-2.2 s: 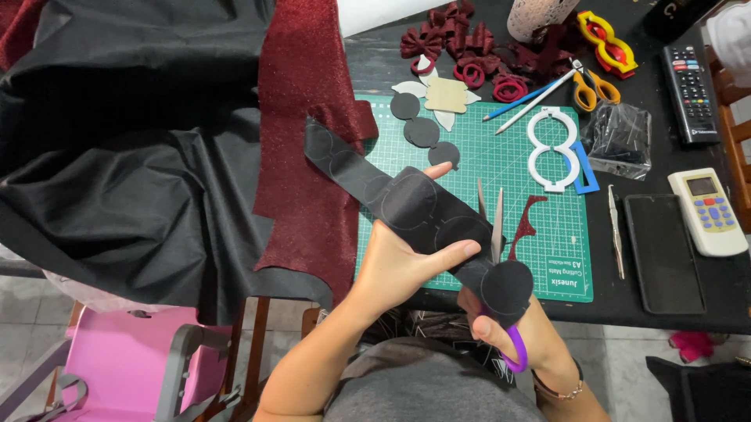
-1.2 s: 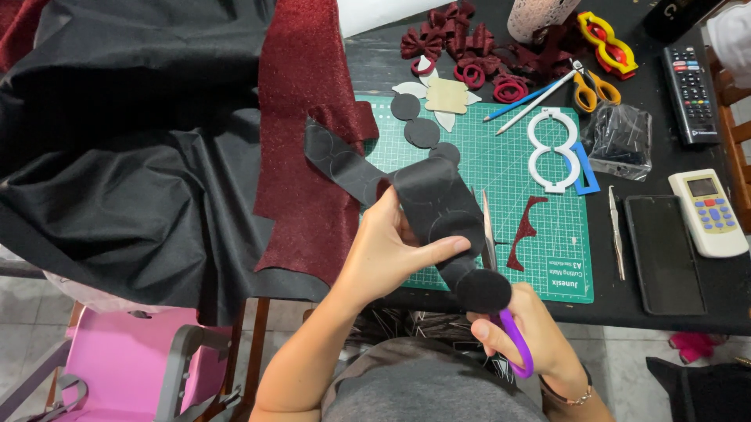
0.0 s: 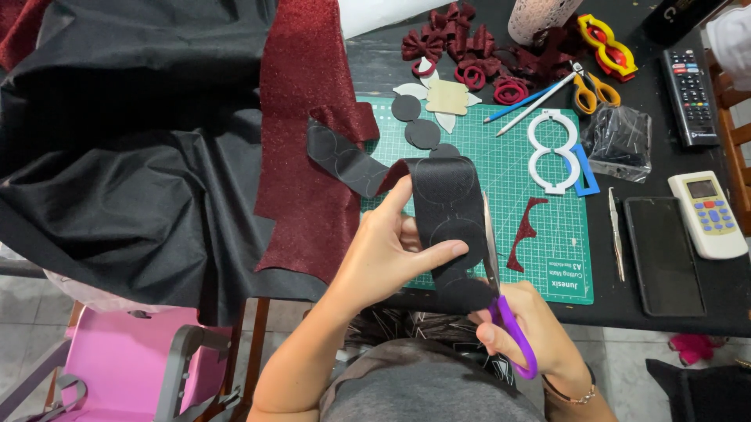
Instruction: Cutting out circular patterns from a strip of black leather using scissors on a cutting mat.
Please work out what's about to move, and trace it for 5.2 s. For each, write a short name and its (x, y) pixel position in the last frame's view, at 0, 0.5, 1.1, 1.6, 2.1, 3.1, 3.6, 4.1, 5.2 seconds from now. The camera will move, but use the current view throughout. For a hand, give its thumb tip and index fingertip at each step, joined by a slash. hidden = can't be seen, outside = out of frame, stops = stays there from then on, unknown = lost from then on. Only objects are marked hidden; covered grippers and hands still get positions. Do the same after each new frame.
long black leather strip with traced circles: (428, 188) (443, 190) (444, 189) (448, 185) (455, 184) (457, 193) (464, 200) (468, 202) (452, 200)
left hand: (463, 247)/(447, 186) (465, 249)/(452, 175) (460, 251)/(453, 176) (458, 251)/(454, 174) (460, 255)/(461, 177) (461, 262)/(475, 182) (459, 263)/(479, 183) (461, 265)/(482, 186) (464, 242)/(440, 201)
right hand: (477, 328)/(493, 331) (481, 331)/(486, 337) (481, 339)/(490, 331) (480, 343)/(490, 334) (485, 340)/(491, 329) (489, 345)/(498, 327) (487, 341)/(507, 328) (490, 343)/(511, 328) (463, 323)/(477, 324)

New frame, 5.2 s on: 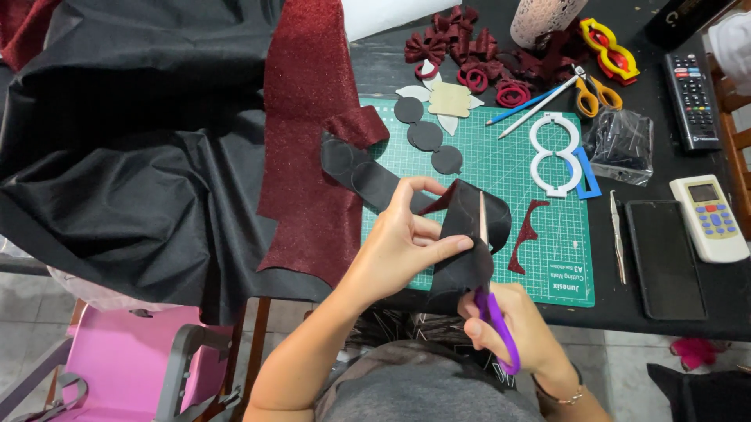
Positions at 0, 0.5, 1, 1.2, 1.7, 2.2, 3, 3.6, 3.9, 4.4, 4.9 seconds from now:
purple-handled scissors: (485, 286) (484, 287) (486, 285) (488, 285) (486, 283) (488, 285) (503, 294) (479, 267) (477, 266) (478, 267) (488, 255)
long black leather strip with traced circles: (455, 199) (450, 189) (453, 184) (454, 184) (416, 192) (354, 171) stops
figure-eight black leather piece: hidden hidden hidden hidden hidden (427, 259) (424, 224) (436, 235) stops
left hand: (466, 242)/(442, 201) (473, 243)/(472, 242) (479, 244)/(472, 249) (479, 243)/(476, 244) (466, 229)/(459, 232) (461, 238)/(455, 245) (437, 212)/(420, 224) (449, 225)/(417, 239) (449, 228)/(417, 240) (452, 229)/(419, 242) (437, 232)/(436, 238)
right hand: (464, 322)/(478, 324) (461, 318)/(466, 335) (463, 315)/(466, 337) (463, 314)/(468, 341) (464, 321)/(473, 316) (483, 334)/(496, 323) (517, 345)/(518, 342) (472, 313)/(490, 306) (467, 311)/(485, 302) (465, 307)/(486, 307) (466, 295)/(482, 302)

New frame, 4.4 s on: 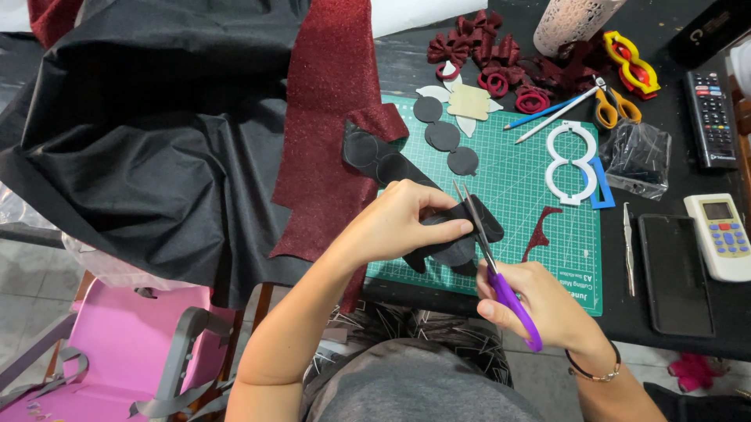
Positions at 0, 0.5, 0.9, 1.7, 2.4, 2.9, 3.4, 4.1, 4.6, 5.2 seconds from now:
purple-handled scissors: (492, 266) (503, 255) (494, 247) (508, 257) (503, 260) (503, 262) (499, 262) (495, 256) stops
figure-eight black leather piece: (453, 233) (447, 233) (455, 202) (466, 180) (473, 186) (470, 187) (471, 191) (450, 201) (448, 200) (442, 202)
left hand: (470, 225)/(436, 236) (453, 229)/(451, 235) (492, 218)/(478, 229) (483, 220)/(446, 235) (482, 223)/(433, 231) (480, 224)/(452, 240) (478, 227)/(460, 241) (487, 226)/(449, 253) (483, 227)/(467, 259) (478, 227)/(468, 253)
right hand: (477, 304)/(496, 306) (478, 292)/(493, 301) (461, 272)/(481, 280) (502, 310)/(510, 301) (496, 312)/(504, 301) (495, 308)/(507, 302) (493, 308)/(504, 305) (480, 304)/(477, 300) (479, 307)/(472, 298) (475, 305)/(478, 311)

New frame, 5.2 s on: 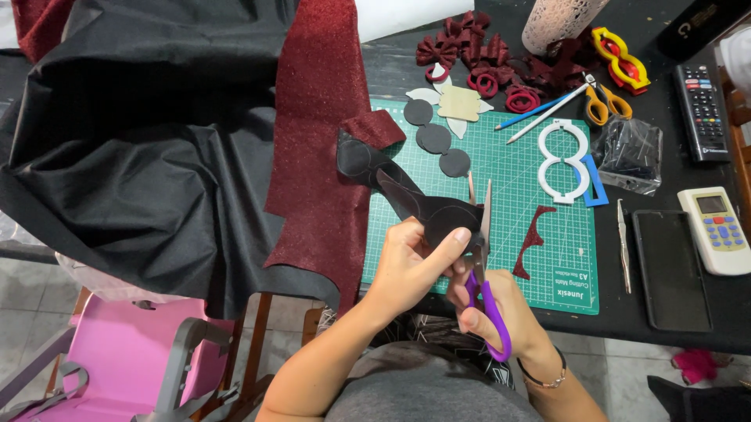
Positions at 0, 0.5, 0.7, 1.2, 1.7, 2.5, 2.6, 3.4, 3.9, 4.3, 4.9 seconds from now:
figure-eight black leather piece: (429, 210) (427, 209) (428, 210) (427, 210) (429, 208) (440, 211) (440, 211) (444, 207) (448, 208) (449, 210) (456, 215)
left hand: (466, 234)/(457, 260) (465, 225)/(452, 260) (466, 229)/(448, 268) (463, 230)/(430, 265) (464, 233)/(442, 264) (468, 235)/(446, 268) (468, 238)/(443, 268) (467, 237)/(450, 194) (468, 240)/(445, 193) (466, 240)/(442, 193) (466, 238)/(446, 183)

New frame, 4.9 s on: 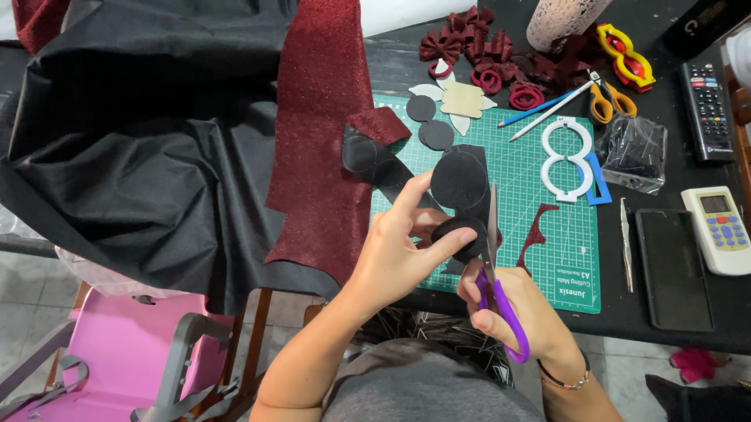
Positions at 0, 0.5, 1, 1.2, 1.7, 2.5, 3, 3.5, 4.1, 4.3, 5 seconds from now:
purple-handled scissors: (489, 272) (491, 273) (490, 270) (489, 269) (492, 273) (491, 270) (498, 273) (502, 277) (505, 279) (504, 279) (489, 270)
figure-eight black leather piece: (460, 211) (463, 211) (472, 212) (471, 212) (472, 213) (476, 220) (481, 225) (481, 230) (483, 234) (483, 233) (487, 218)
left hand: (470, 234)/(450, 179) (466, 234)/(449, 172) (470, 234)/(461, 170) (468, 233)/(463, 165) (467, 235)/(468, 163) (470, 240)/(482, 169) (473, 242)/(489, 172) (473, 247)/(492, 179) (475, 253)/(497, 182) (473, 249)/(495, 183) (473, 223)/(468, 229)
right hand: (476, 316)/(483, 308) (479, 316)/(487, 316) (479, 315)/(482, 306) (482, 315)/(483, 306) (479, 317)/(492, 315) (486, 320)/(498, 309) (491, 319)/(506, 313) (494, 325)/(508, 319) (497, 327)/(513, 321) (497, 325)/(512, 321) (461, 304)/(482, 307)

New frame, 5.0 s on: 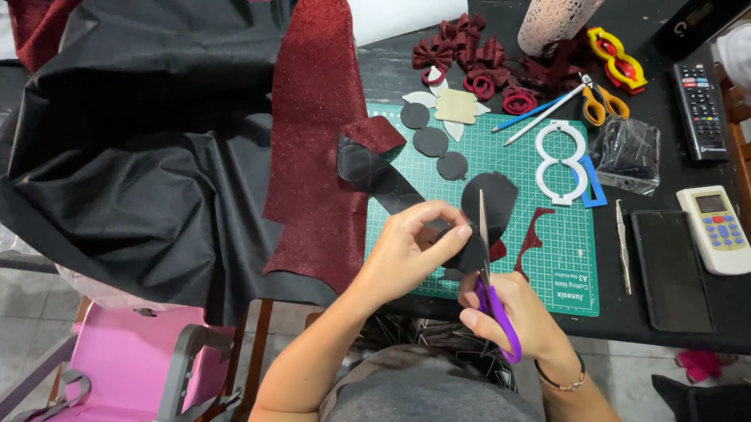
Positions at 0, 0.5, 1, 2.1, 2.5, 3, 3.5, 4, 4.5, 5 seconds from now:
purple-handled scissors: (486, 277) (484, 276) (486, 277) (495, 271) (495, 266) (499, 266) (499, 269) (498, 271) (501, 269) (494, 272)
figure-eight black leather piece: (481, 225) (482, 232) (486, 233) (498, 234) (507, 239) (483, 238) (483, 240) (480, 245) (478, 248) (471, 247)
left hand: (467, 230)/(463, 236) (474, 241)/(470, 252) (479, 242)/(472, 254) (489, 224)/(481, 228) (488, 234)/(486, 227) (486, 247)/(491, 223) (485, 245)/(487, 233) (488, 234)/(489, 236) (488, 234)/(484, 235) (480, 228)/(480, 232)
right hand: (458, 311)/(479, 313) (452, 308)/(456, 304) (453, 306)/(463, 312) (458, 306)/(470, 308) (461, 306)/(463, 302) (463, 307)/(461, 320) (473, 310)/(472, 330) (469, 312)/(469, 329) (474, 309)/(475, 328) (466, 310)/(477, 333)

